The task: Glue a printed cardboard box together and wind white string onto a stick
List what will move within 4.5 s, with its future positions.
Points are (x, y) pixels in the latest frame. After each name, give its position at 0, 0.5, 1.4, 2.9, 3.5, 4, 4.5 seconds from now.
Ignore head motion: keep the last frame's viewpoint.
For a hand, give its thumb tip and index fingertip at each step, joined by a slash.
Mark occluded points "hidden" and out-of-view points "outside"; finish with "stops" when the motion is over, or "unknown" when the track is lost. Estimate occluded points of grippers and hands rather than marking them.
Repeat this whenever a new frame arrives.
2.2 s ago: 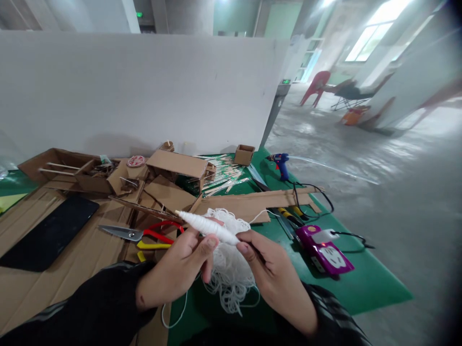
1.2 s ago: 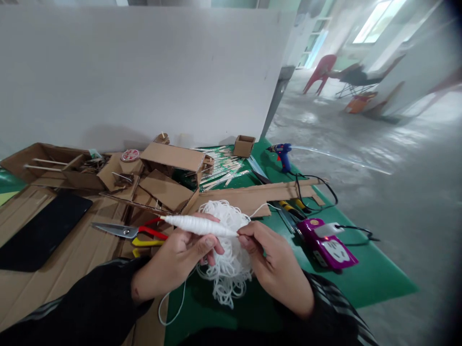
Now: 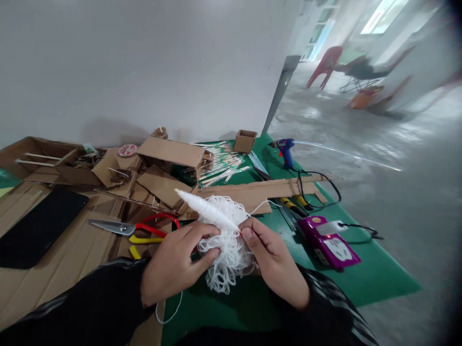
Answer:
wooden stick wound with white string: (209, 211) (218, 205) (210, 213) (226, 214) (222, 216) (228, 206) (234, 202)
tangled bundle of white string: (226, 250) (225, 250) (216, 255) (216, 264) (217, 261) (220, 250) (219, 251)
left hand: (217, 250)/(217, 238) (210, 267)/(210, 279) (226, 248)/(234, 234) (194, 214)/(198, 225) (226, 266)/(224, 256) (235, 277)/(228, 245) (219, 272)/(218, 274)
right hand: (244, 228)/(243, 243) (238, 228)/(245, 239) (232, 239)/(234, 251) (231, 248)/(237, 252) (232, 244)/(235, 249) (250, 235)/(244, 241) (255, 235)/(249, 233)

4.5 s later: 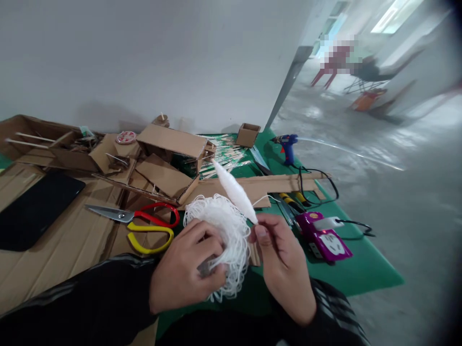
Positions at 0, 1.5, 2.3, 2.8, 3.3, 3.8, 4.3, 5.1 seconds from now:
wooden stick wound with white string: (237, 193) (214, 186) (211, 188) (207, 192) (204, 195) (204, 197) (204, 198) (210, 217)
tangled bundle of white string: (220, 240) (212, 252) (215, 257) (208, 257) (206, 262) (208, 252) (201, 253) (208, 241)
left hand: (219, 261)/(219, 262) (211, 228)/(212, 236) (218, 237)/(223, 248) (202, 233)/(214, 236) (214, 233)/(226, 230) (201, 234)/(202, 236) (203, 226)/(203, 234) (193, 213)/(192, 217)
right hand: (257, 226)/(250, 225) (237, 214)/(231, 210) (220, 243)/(219, 215) (212, 265)/(216, 214) (222, 244)/(216, 217) (225, 238)/(217, 218) (226, 234)/(218, 218) (243, 221)/(242, 237)

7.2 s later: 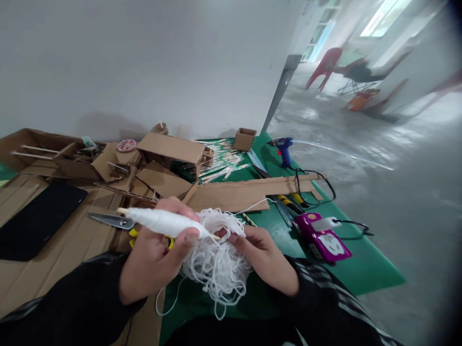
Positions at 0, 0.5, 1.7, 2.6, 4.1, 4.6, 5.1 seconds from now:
wooden stick wound with white string: (168, 224) (163, 207) (176, 246) (199, 250) (189, 229) (201, 260) (190, 251)
tangled bundle of white string: (217, 258) (215, 250) (215, 260) (211, 258) (215, 265) stops
left hand: (195, 226)/(194, 219) (185, 217)/(177, 219) (205, 253)/(199, 273) (222, 258)/(210, 270) (212, 242)/(204, 241) (209, 278)/(207, 271) (200, 260)/(193, 268)
right hand: (225, 233)/(219, 245) (232, 226)/(230, 236) (226, 265)/(228, 273) (218, 277)/(217, 276) (223, 263)/(226, 280) (226, 256)/(229, 275) (224, 256)/(225, 271)

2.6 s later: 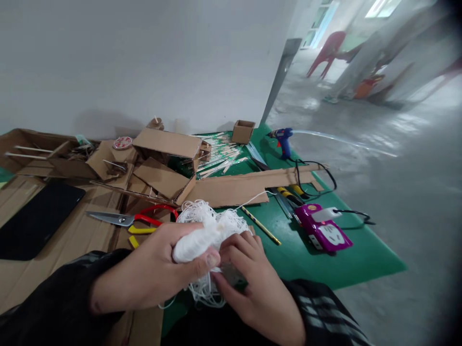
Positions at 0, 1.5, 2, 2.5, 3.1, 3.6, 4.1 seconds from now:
wooden stick wound with white string: (195, 244) (185, 224) (199, 254) (187, 245) (195, 255) (193, 249) (183, 266)
tangled bundle of white string: (209, 252) (212, 258) (212, 259) (212, 261) (210, 259) (209, 259) (208, 255)
left hand: (218, 251)/(207, 264) (208, 235)/(201, 235) (207, 271)/(205, 265) (197, 254)/(190, 262) (203, 267)/(208, 277) (200, 259)/(200, 259) (186, 272)/(183, 279)
right hand: (216, 270)/(215, 269) (220, 256)/(223, 273) (223, 249)/(226, 268) (221, 249)/(223, 264) (226, 246)/(225, 261) (212, 262)/(216, 270) (216, 255)/(222, 264)

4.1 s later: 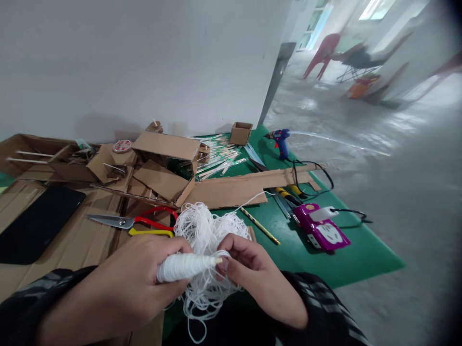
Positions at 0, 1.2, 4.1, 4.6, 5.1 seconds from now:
wooden stick wound with white string: (183, 266) (191, 255) (327, 194) (355, 180) (394, 172)
left hand: (186, 272)/(183, 279) (208, 262)/(200, 277) unknown
right hand: (215, 255)/(221, 264) (220, 252)/(212, 261) (349, 201)/(340, 203) (356, 195)/(345, 189) (386, 197)/(365, 184)

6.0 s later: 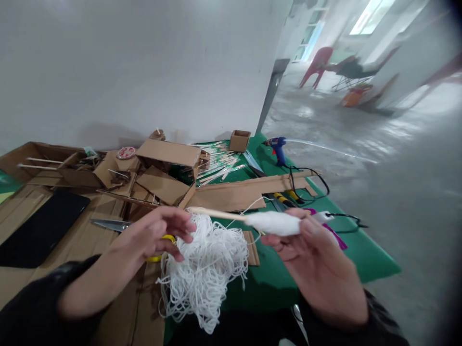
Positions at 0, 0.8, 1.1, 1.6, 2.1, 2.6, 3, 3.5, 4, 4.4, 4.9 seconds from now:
wooden stick wound with white string: (273, 223) (240, 254) (230, 210) (228, 206) (212, 213) (202, 217) (195, 224) (180, 234) (167, 247) (156, 249) (150, 253)
left hand: (172, 224)/(193, 225) (256, 244)/(251, 268) (234, 211)/(234, 228) (225, 223)/(228, 231) (223, 224)/(222, 219) (220, 223)/(219, 214) (214, 232)/(217, 221) (214, 242)/(216, 232) (204, 259)/(207, 241) (194, 261)/(198, 245) (191, 264)/(194, 247)
right hand: (303, 220)/(292, 214) (257, 230)/(247, 217) (227, 253)/(226, 246) (251, 228)/(243, 232) (241, 236)/(248, 246) (244, 234)/(243, 241) (245, 241)/(241, 244) (239, 242)/(234, 249) (231, 249)/(227, 252) (224, 251)/(221, 257) (219, 253)/(216, 252)

